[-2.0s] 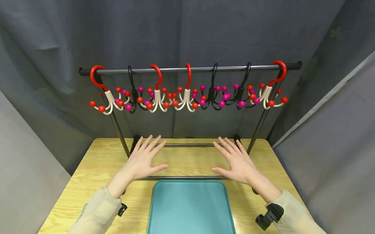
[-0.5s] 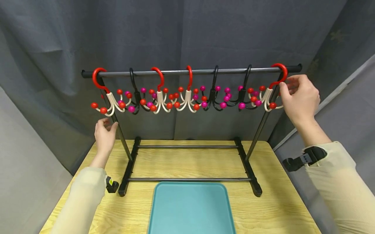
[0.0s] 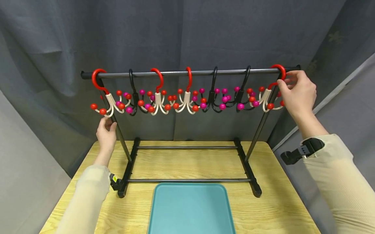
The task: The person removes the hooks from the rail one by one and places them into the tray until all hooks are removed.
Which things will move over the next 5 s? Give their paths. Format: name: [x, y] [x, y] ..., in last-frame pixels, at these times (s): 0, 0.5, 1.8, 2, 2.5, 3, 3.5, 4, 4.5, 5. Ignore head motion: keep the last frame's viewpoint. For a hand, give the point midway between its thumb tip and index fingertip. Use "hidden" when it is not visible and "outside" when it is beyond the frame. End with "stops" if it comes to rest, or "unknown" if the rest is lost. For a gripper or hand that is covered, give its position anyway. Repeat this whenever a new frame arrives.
red and white multi-prong hook: [267, 94] [267, 95] [285, 107] [281, 118] [257, 143] [242, 166] [228, 179] [220, 188] [218, 191] [216, 194]
right hand: [287, 77] [285, 77] [305, 88] [298, 101] [270, 131] [249, 150] [237, 166] [230, 177] [230, 183] [229, 183]

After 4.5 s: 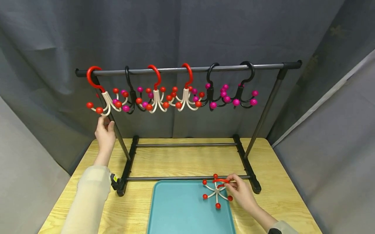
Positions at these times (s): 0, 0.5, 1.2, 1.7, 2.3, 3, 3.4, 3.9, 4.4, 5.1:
black hook with pink beads: [240, 92] [240, 92] [240, 92] [240, 92] [240, 92] [240, 92] [243, 92] [245, 88] [255, 88] [253, 108]
right hand: [230, 181] [229, 181] [234, 157] [253, 117] [258, 77] [255, 72] [255, 72] [258, 65] [270, 63] [270, 84]

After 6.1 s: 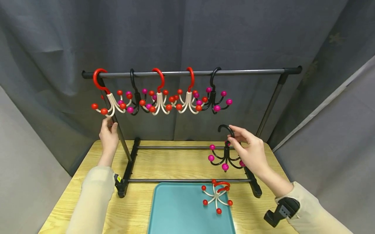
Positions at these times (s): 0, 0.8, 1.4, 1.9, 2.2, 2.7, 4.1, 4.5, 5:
black hook with pink beads: [227, 151] [208, 167] [202, 177] [200, 182] [199, 183] [197, 184] [200, 192] stops
right hand: [234, 133] [212, 150] [205, 160] [203, 167] [202, 169] [201, 170] [206, 183] [210, 181] [209, 181]

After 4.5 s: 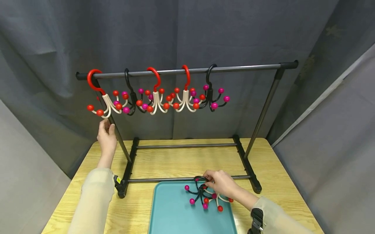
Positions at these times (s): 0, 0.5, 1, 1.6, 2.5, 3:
right hand: [209, 179] [209, 179] [213, 148] [219, 107] [214, 73] [215, 72]

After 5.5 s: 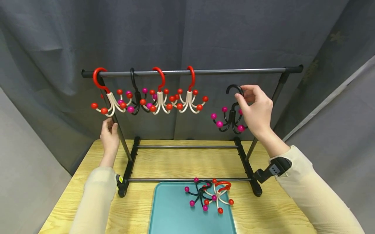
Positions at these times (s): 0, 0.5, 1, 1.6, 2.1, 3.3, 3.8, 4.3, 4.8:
black hook with pink beads: [233, 115] [225, 132] [217, 145] [202, 156] [195, 161] [181, 180] [181, 183] [183, 186] [183, 189]
right hand: [244, 91] [234, 110] [223, 124] [207, 136] [198, 142] [185, 165] [185, 170] [187, 174] [188, 179]

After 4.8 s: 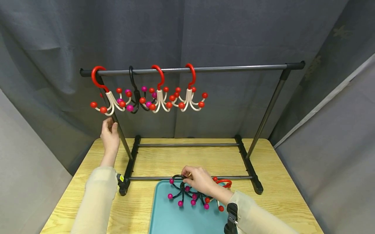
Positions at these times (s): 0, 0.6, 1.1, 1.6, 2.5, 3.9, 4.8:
red and white multi-prong hook: [189, 94] [189, 94] [189, 94] [189, 94] [189, 94] [190, 94] [199, 90]
right hand: [188, 177] [192, 178] [193, 178] [199, 163] [210, 104] [198, 75] [207, 71]

